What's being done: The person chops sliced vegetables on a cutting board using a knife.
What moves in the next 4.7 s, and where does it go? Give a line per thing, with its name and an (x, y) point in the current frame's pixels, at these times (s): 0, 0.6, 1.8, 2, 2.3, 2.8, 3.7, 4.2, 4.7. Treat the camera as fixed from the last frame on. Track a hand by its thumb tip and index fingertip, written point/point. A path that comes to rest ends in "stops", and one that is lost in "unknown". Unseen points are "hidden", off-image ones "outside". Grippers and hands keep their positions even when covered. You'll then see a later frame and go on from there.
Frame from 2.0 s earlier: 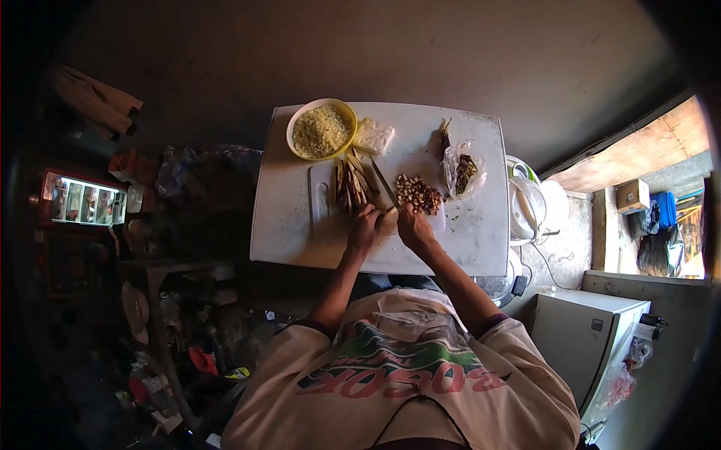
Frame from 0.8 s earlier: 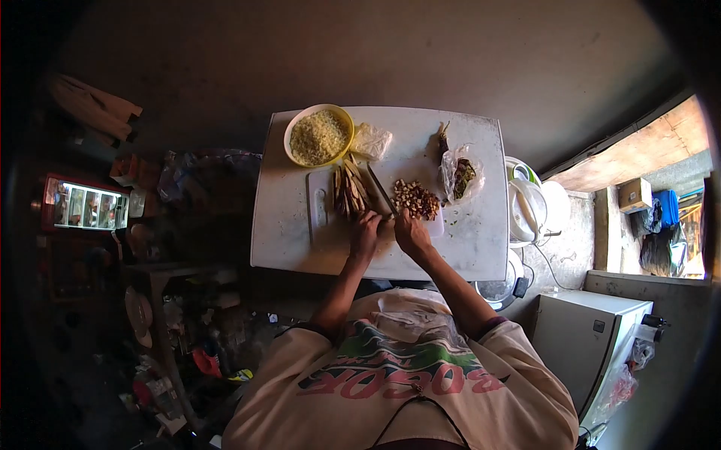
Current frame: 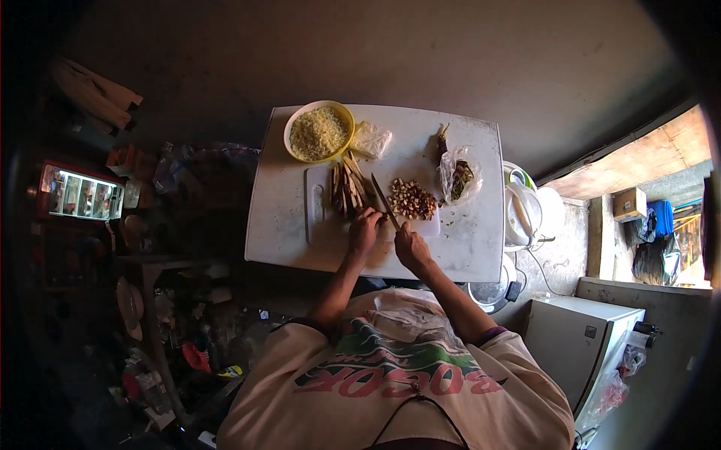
kitchen knife: (385, 204) (386, 201) (386, 203) (384, 197) (383, 189) (394, 187) (417, 214) (412, 209) (413, 188)
left hand: (381, 221)/(382, 215) (377, 223)/(382, 214) (379, 220)/(381, 216) (378, 222)/(382, 216) (375, 221)/(382, 213) (393, 217)/(390, 211) (408, 253)/(408, 245) (403, 248)/(410, 242) (396, 220)/(393, 216)
right hand: (398, 235)/(405, 231) (397, 232)/(404, 225) (396, 235)/(403, 233) (394, 229)/(400, 229) (399, 216)/(406, 214) (404, 213)/(411, 216) (422, 252)/(431, 241) (416, 248)/(424, 240) (422, 220)/(428, 208)

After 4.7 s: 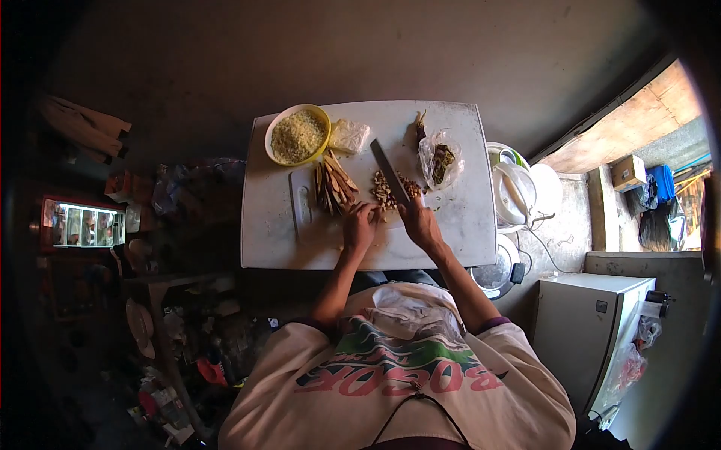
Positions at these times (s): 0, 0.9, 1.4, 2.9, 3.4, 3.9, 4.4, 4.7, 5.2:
kitchen knife: (391, 177) (384, 196) (382, 212) (379, 209) (381, 208) (384, 208) (384, 210) (380, 216) (376, 222)
long pale eggplant slice: hidden hidden hidden hidden (354, 230) (358, 234) (370, 212) stops
left hand: (379, 211)/(375, 207) (374, 231)/(370, 221) (372, 241)/(368, 230) (343, 192)/(341, 187) (347, 225)/(343, 225) (348, 236)/(347, 242) (374, 231)/(367, 223) (368, 233)/(361, 214) (369, 231)/(364, 215)
right hand: (404, 208)/(409, 195) (405, 219)/(411, 219) (399, 238)/(408, 239) (385, 235)/(393, 242) (390, 235)/(396, 238) (397, 233)/(403, 238) (396, 236)/(403, 242) (393, 246)/(399, 247) (387, 253)/(395, 251)

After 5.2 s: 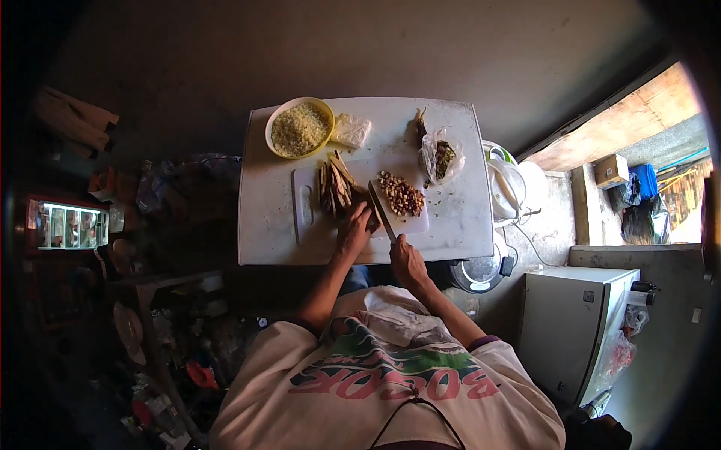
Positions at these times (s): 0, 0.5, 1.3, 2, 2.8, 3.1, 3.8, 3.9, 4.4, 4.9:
kitchen knife: (383, 215) (380, 213) (373, 192) (380, 194) (395, 207) (392, 207) (394, 206) (397, 207) (398, 209) (396, 217)
thin pale eggplant strip: hidden hidden hidden (371, 205) (375, 203) (353, 195) (347, 191) stops
left hand: (374, 225)/(369, 209) (363, 226)/(367, 210) (365, 224)/(367, 211) (378, 222)/(369, 208) (372, 216)/(365, 205) (352, 203)/(346, 193) (381, 216)/(374, 211) (386, 218)/(378, 215) (379, 210)/(374, 203) (373, 215)/(373, 206)
right hand: (394, 246)/(401, 244) (390, 250)/(398, 239) (381, 225)/(388, 219) (394, 226)/(398, 221) (405, 237)/(410, 238) (402, 236)/(409, 238) (406, 236)/(411, 236) (407, 237)/(412, 237) (410, 240)/(416, 237) (409, 246)/(417, 242)

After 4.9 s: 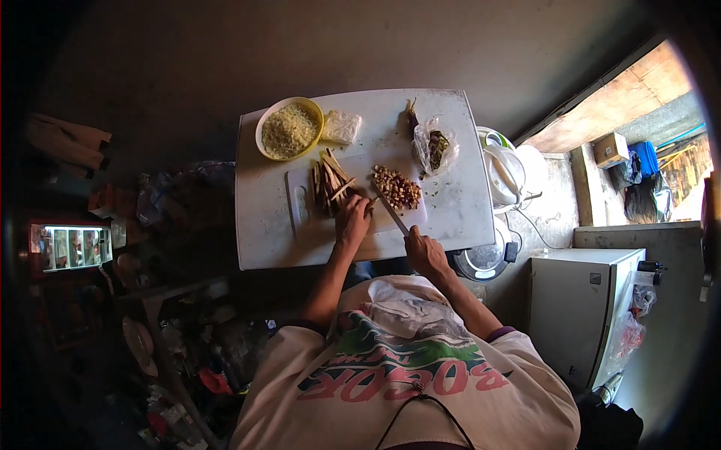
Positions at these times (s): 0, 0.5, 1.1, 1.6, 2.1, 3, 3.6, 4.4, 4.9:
kitchen knife: (392, 211) (391, 210) (382, 193) (378, 200) (383, 203) (374, 191) (377, 202) (378, 195) (380, 196)
right hand: (407, 240)/(415, 235) (408, 242)/(415, 226) (398, 222)/(403, 206) (393, 232)/(398, 223) (398, 235)/(403, 230) (390, 222)/(394, 215) (388, 238)/(394, 229) (388, 229)/(396, 217) (393, 226)/(398, 221)

